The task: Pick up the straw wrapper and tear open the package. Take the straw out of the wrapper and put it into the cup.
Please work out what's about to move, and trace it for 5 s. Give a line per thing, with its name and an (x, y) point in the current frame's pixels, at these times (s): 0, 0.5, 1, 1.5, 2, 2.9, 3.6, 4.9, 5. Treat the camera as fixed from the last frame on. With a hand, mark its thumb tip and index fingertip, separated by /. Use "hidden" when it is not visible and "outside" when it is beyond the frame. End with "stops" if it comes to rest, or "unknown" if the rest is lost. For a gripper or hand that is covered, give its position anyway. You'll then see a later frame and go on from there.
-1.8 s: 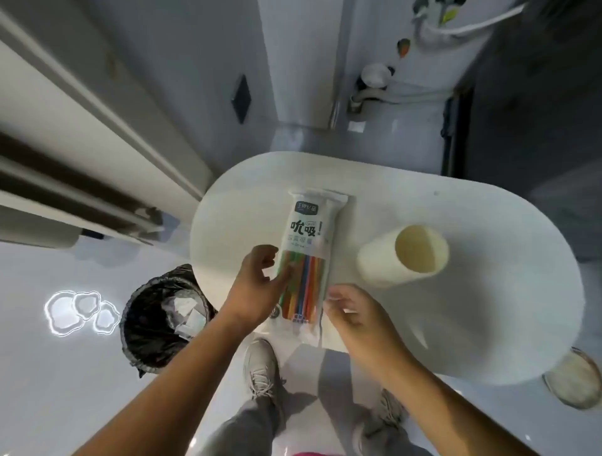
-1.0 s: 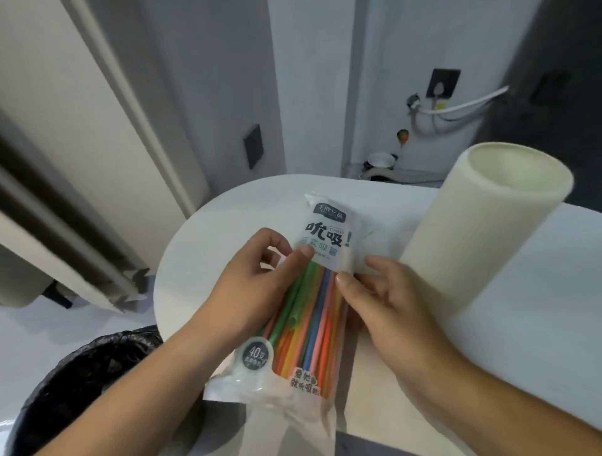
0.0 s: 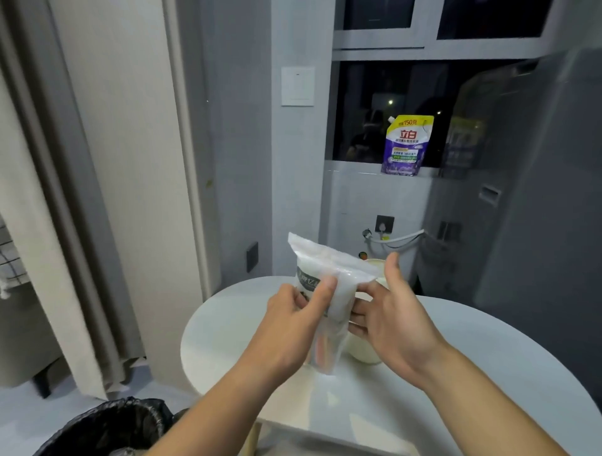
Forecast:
plastic straw package: (331, 301) (321, 297) (324, 304) (324, 320) (323, 314) (331, 323) (275, 302) (249, 307) (252, 308)
left hand: (332, 275)/(312, 307) (330, 283)/(305, 300) (331, 308)/(317, 311) (337, 305)/(326, 315) (328, 315)/(329, 330) (316, 300)/(311, 315) (315, 296)/(321, 289) (291, 293)/(293, 285) (293, 294)/(296, 285)
right hand: (387, 253)/(328, 282) (340, 271)/(320, 293) (341, 299)/(333, 303) (328, 307)/(320, 322) (325, 321)/(324, 338) (371, 303)/(357, 301) (382, 331)/(356, 323) (390, 305)/(385, 308) (381, 302)/(378, 303)

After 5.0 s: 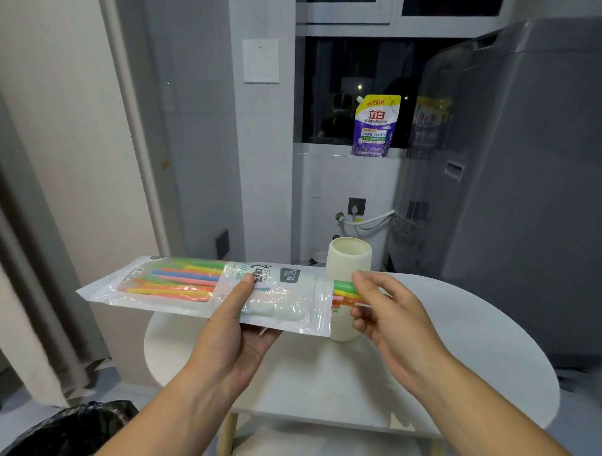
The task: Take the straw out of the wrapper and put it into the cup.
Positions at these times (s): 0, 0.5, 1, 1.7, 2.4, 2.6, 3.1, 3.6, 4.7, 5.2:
plastic straw package: (214, 293) (213, 294) (208, 293) (216, 295) (206, 295) (203, 291) (201, 282) (206, 287) (208, 290) (186, 291)
bunch of mostly green, pink and yellow straws: (348, 291) (351, 292) (359, 280) (372, 280) (375, 275) (380, 262) (391, 244) (378, 249) (374, 254) (406, 238)
bunch of mostly orange and green straws: hidden hidden hidden hidden hidden hidden (343, 267) (339, 274) (346, 281) (324, 269)
left hand: (259, 275)/(263, 266) (261, 276)/(264, 268) (252, 273)/(255, 266) (259, 275)/(263, 269) (249, 273)/(253, 268) (244, 272)/(246, 266) (241, 262)/(241, 257) (242, 264)/(247, 259) (248, 270)/(248, 265) (229, 268)/(231, 262)
right hand: (352, 277)/(349, 279) (358, 275)/(352, 282) (370, 265)/(373, 265) (361, 256)/(360, 275) (367, 250)/(364, 262) (380, 239)/(376, 253) (402, 224)/(399, 235) (379, 228)/(371, 241) (370, 235)/(369, 243) (425, 216)/(429, 222)

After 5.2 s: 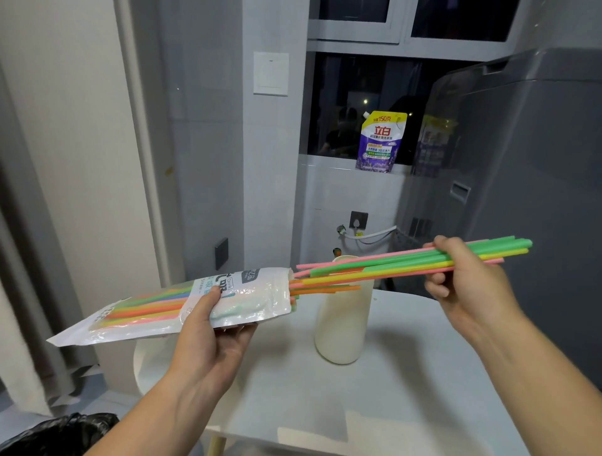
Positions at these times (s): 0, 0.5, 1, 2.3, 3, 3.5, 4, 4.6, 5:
plastic straw package: (181, 307) (195, 302) (228, 302) (219, 305) (216, 304) (211, 304) (198, 289) (212, 291) (218, 300)
bunch of mostly green, pink and yellow straws: (412, 262) (464, 235) (455, 228) (410, 215) (365, 237) (361, 255) (363, 260) stops
bunch of mostly orange and green straws: (325, 290) (339, 301) (372, 316) (363, 321) (360, 318) (356, 317) (354, 319) (351, 334) (349, 333)
left hand: (227, 284)/(230, 277) (242, 285)/(242, 280) (275, 288)/(278, 283) (262, 291)/(265, 285) (260, 290)/(263, 284) (256, 289)/(258, 283) (253, 278)/(256, 268) (272, 291)/(272, 280) (271, 294)/(274, 283)
right hand: (433, 241)/(436, 247) (479, 212)/(476, 221) (466, 200)/(457, 211) (426, 177)/(431, 187) (351, 224)/(366, 231) (343, 235)/(357, 229) (386, 288)/(364, 314) (347, 321)/(340, 329) (344, 321)/(338, 323)

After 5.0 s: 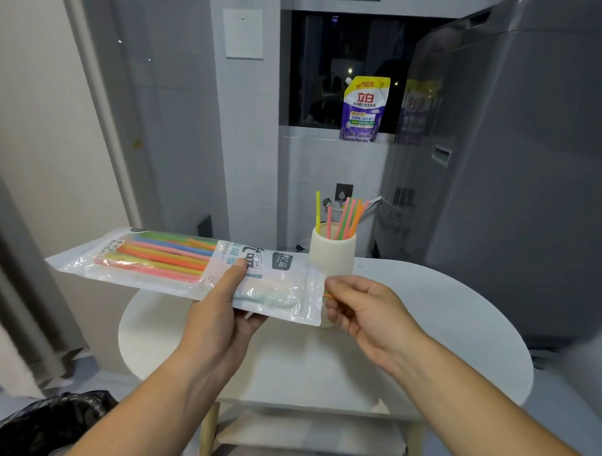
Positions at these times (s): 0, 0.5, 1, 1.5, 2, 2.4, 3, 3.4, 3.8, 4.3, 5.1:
plastic straw package: (195, 271) (195, 280) (201, 282) (186, 280) (178, 282) (187, 281) (191, 282) (189, 281) (182, 251) (192, 268) (202, 281)
bunch of mostly orange and green straws: (330, 295) (350, 270) (370, 278) (382, 225) (453, 172) (424, 165) (354, 201) (344, 220) hidden hidden hidden
left hand: (250, 261)/(254, 252) (247, 262)/(248, 254) (251, 266)/(254, 257) (231, 261)/(233, 254) (226, 262)/(230, 257) (236, 264)/(239, 258) (238, 263)/(240, 256) (236, 262)/(238, 256) (249, 254)/(254, 246) (251, 262)/(253, 253) (256, 268)/(258, 262)
right hand: (325, 285)/(320, 287) (348, 259)/(350, 261) (337, 256)/(333, 259) (384, 204)/(378, 216) (458, 142)/(451, 159) (415, 139)/(413, 160) (340, 180)/(353, 192) (355, 173)/(359, 186) (341, 266)/(313, 294) (335, 269)/(324, 294) (342, 259)/(338, 287)

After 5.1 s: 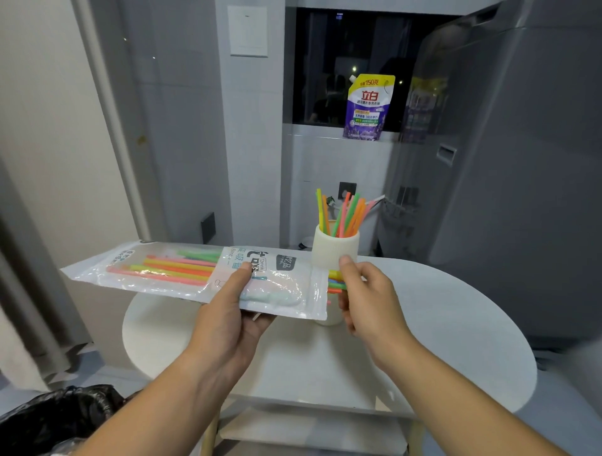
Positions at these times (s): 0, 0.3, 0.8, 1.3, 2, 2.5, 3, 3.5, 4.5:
plastic straw package: (205, 276) (197, 276) (196, 277) (202, 276) (187, 272) (184, 273) (196, 275) (199, 276) (204, 277)
bunch of yellow, blue, pink and green straws: (338, 281) (340, 269) (350, 268) (357, 263) (400, 220) (430, 199) (426, 185) (394, 189) (347, 218)
left hand: (259, 264)/(261, 258) (249, 261)/(251, 254) (249, 261)/(251, 252) (250, 260)/(252, 251) (233, 254)/(236, 249) (231, 255)/(233, 249) (243, 258)/(246, 253) (244, 260)/(247, 254) (250, 261)/(253, 255)
right hand: (345, 257)/(340, 284) (359, 253)/(363, 272) (355, 251)/(366, 270) (345, 239)/(340, 250) (423, 187)/(423, 202) (463, 158)/(460, 177) (438, 141)/(440, 158) (390, 156)/(396, 172) (338, 178)/(366, 166)

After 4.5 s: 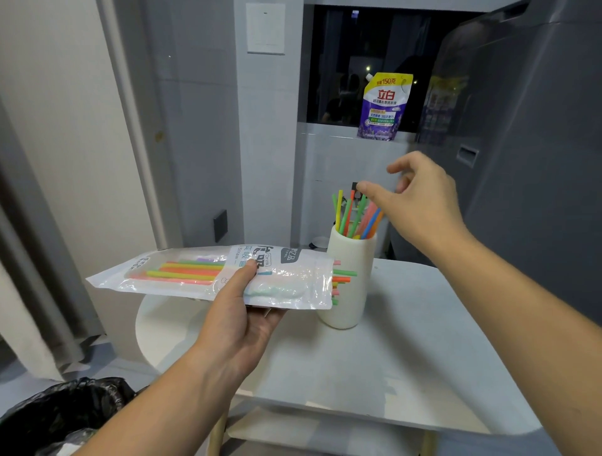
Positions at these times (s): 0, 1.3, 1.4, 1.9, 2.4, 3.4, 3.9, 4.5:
plastic straw package: (219, 275) (207, 268) (211, 271) (210, 275) (213, 275) (221, 277) (219, 278) (211, 276)
bunch of purple, green, pink and orange straws: hidden (353, 281) (353, 284) (354, 266) (371, 268) (387, 270) (395, 262) (403, 249)
right hand: (358, 178)/(388, 167) (359, 264)/(349, 278) (350, 260)/(340, 276) (370, 249)/(367, 254) (352, 254)/(345, 257) (348, 249)/(344, 257) (363, 245)/(356, 254) (383, 228)/(373, 240)

